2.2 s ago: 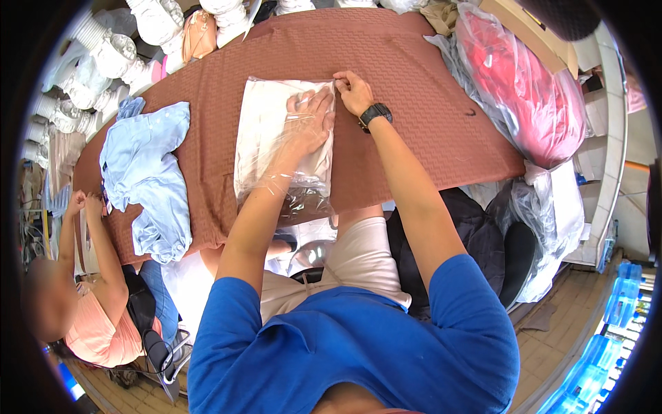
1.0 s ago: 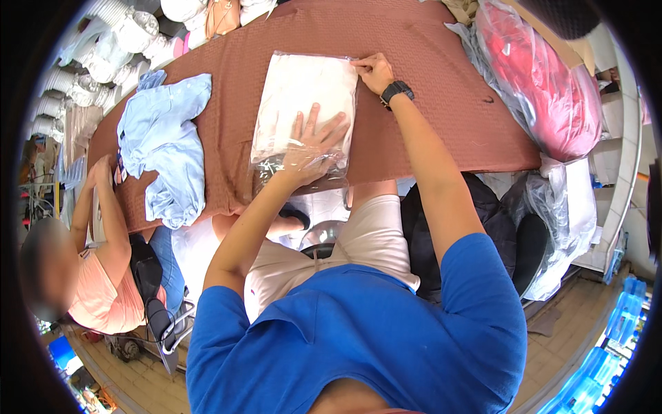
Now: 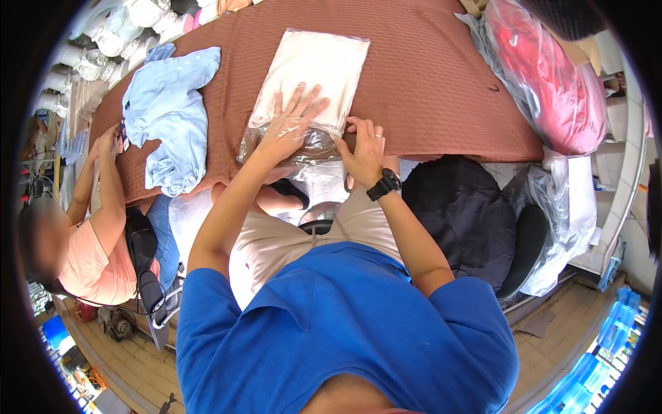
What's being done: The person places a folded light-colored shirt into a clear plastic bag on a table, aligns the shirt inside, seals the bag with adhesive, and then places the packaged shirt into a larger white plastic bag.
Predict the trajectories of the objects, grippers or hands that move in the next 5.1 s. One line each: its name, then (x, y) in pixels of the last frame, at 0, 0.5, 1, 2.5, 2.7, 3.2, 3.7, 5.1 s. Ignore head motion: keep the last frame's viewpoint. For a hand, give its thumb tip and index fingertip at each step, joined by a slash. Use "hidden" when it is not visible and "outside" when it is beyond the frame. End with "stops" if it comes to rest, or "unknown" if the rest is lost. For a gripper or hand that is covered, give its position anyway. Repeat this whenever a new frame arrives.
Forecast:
left hand: (302, 119)/(328, 97) (278, 116)/(297, 85) (320, 146)/(314, 120) (283, 139)/(282, 135) (282, 139)/(281, 135) (283, 139)/(272, 127) (290, 144)/(290, 133) (343, 124)/(362, 95)
right hand: (343, 141)/(351, 120) (352, 97)/(360, 94) (363, 124)/(375, 105) (295, 151)/(294, 130) (297, 151)/(293, 128) (281, 157)/(281, 126) (343, 142)/(343, 122) (373, 137)/(376, 130)

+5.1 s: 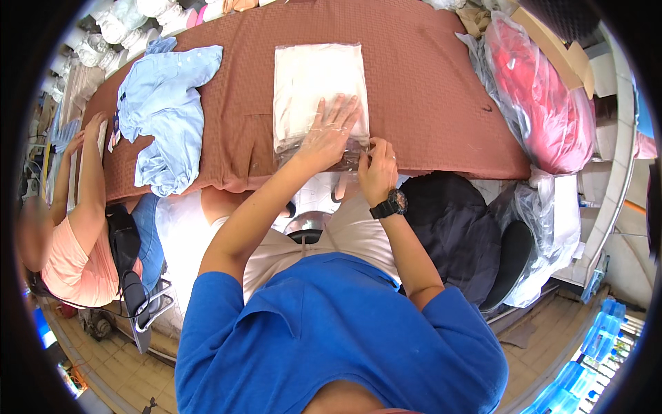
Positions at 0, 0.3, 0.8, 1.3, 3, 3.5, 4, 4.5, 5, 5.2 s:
left hand: (338, 134)/(360, 108) (339, 131)/(357, 109) (348, 139)/(362, 119) (344, 157)/(358, 143) (342, 101)/(341, 74) (308, 152)/(328, 133) (322, 157)/(331, 145) (328, 149)/(328, 142) (349, 117)/(347, 90) (354, 91)/(354, 69)
right hand: (367, 150)/(371, 143) (367, 154)/(371, 154) (375, 129)/(379, 116) (372, 117)/(373, 95) (366, 146)/(375, 117) (367, 149)/(374, 119) (371, 150)/(369, 132) (363, 146)/(364, 132) (348, 135)/(349, 133) (343, 140)/(343, 140)

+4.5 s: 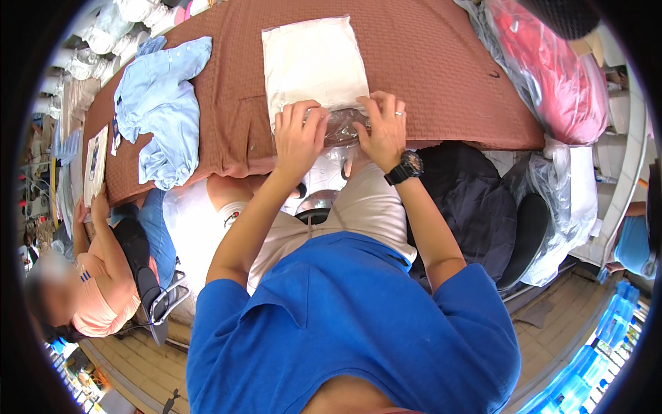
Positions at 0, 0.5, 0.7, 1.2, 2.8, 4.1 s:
left hand: (327, 124)/(325, 118) (347, 90)/(342, 64) (351, 64)/(348, 41) (353, 55)/(356, 39) (331, 115)/(363, 102) (275, 108)/(255, 98)
right hand: (363, 119)/(363, 104) (345, 109)/(346, 106) (340, 114)/(340, 114) (335, 125)/(338, 124) (357, 144)/(369, 126) (353, 105)/(368, 93)

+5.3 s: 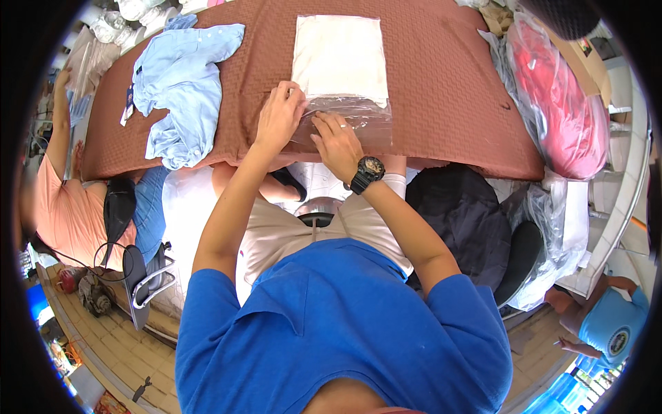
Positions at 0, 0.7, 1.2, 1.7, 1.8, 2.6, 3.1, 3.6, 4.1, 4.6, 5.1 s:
left hand: (300, 104)/(303, 94) (295, 109)/(291, 90) (300, 114)/(292, 86) (293, 114)/(303, 101) (288, 119)/(296, 115) (288, 116)/(292, 109) (294, 116)/(295, 113) (292, 112)/(293, 108) (290, 94)/(286, 99) stops
right hand: (315, 136)/(315, 119) (321, 104)/(312, 76) (321, 97)/(310, 76) (311, 127)/(318, 100) (329, 154)/(329, 134) (386, 117)/(381, 107) (390, 112)/(387, 109) (392, 105)/(391, 105) (391, 92)/(391, 100) (388, 88)/(390, 96) (383, 93)/(390, 98)

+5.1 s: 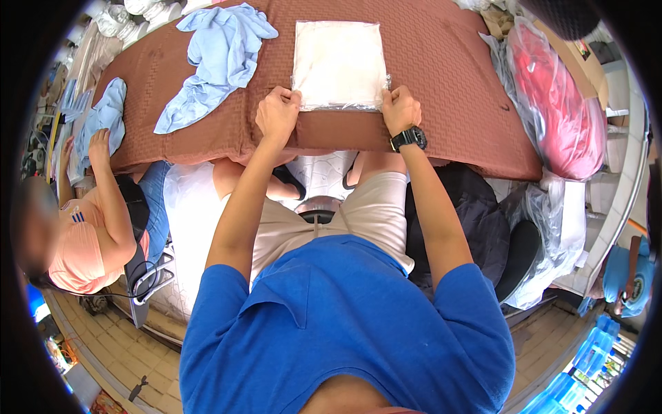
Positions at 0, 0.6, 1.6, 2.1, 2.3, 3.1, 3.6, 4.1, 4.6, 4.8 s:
left hand: (298, 93)/(291, 97) (298, 93)/(290, 97) (288, 76)/(286, 70) (335, 76)/(332, 55) (333, 81)/(331, 57) (334, 83)/(334, 59) (334, 83)/(334, 59) (337, 46)/(332, 26) (335, 50)/(332, 33) (336, 51)/(332, 33)
right hand: (386, 93)/(393, 98) (327, 96)/(324, 75) (328, 110)/(323, 82) (344, 89)/(335, 74) (344, 76)/(345, 57) (342, 83)/(345, 59) (344, 83)/(346, 61) (345, 45)/(349, 26) (342, 48)/(345, 32) (343, 48)/(346, 32)

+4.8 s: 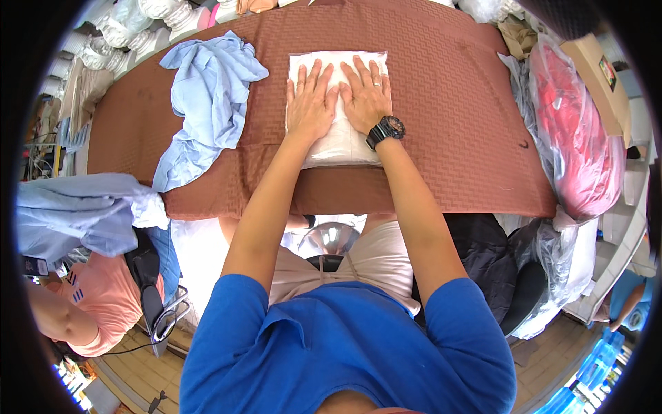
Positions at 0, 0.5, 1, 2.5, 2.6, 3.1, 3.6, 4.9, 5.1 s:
folded cream shirt in clear plastic bag: (338, 107) (339, 107) (339, 109) (332, 113) (331, 111) (339, 111) (311, 150) (320, 152) (324, 152)
left hand: (336, 89)/(330, 65) (337, 89)/(332, 66) (338, 90)/(331, 67) (336, 131)/(331, 100) (341, 133)/(336, 105) (313, 129)/(292, 106) (262, 181)/(234, 166) (210, 128)/(212, 117) (277, 152)/(276, 136)

